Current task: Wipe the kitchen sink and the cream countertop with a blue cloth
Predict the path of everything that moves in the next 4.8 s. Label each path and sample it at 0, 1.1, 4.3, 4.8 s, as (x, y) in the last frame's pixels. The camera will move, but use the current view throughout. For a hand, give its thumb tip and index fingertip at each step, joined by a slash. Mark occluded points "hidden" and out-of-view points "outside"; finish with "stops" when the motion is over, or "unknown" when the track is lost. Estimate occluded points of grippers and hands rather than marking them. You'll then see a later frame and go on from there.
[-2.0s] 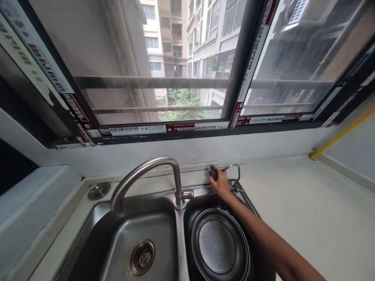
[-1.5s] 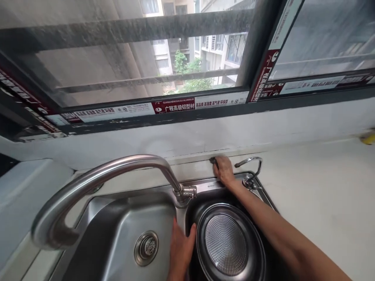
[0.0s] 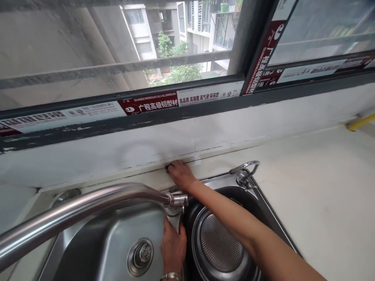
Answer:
small dark scouring pad: (169, 167) (176, 164) hidden hidden
left hand: (178, 224)/(168, 217) (179, 218)/(168, 216) (185, 235)/(172, 220) (184, 233)/(173, 220)
right hand: (173, 172)/(170, 170) (179, 167)/(178, 167) (185, 167)/(191, 171) unknown

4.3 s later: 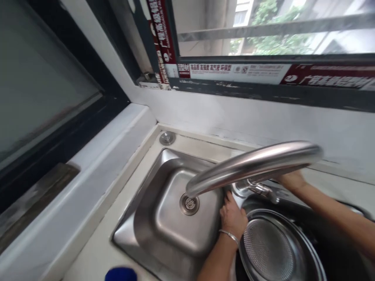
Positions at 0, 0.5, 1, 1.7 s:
left hand: (240, 211)/(228, 193) (238, 209)/(229, 194) (236, 206)/(227, 191) (236, 200)/(227, 189)

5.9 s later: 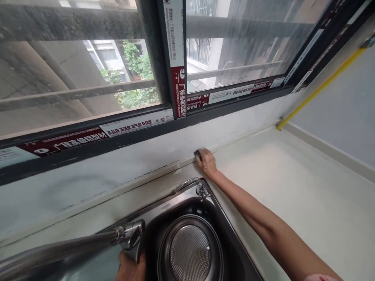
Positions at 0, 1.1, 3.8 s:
small dark scouring pad: (199, 155) (173, 166) outside
right hand: (196, 156)/(195, 154) (174, 169)/(174, 168) outside

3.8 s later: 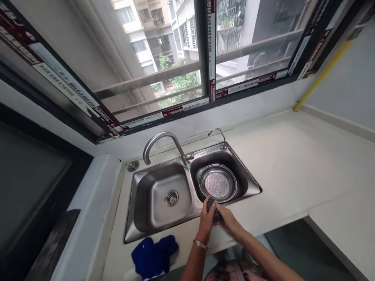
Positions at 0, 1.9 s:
blue cloth: (154, 256) (373, 244)
left hand: (216, 203)/(211, 197) (338, 204)/(322, 206)
right hand: (215, 204)/(211, 206) (360, 230)/(325, 216)

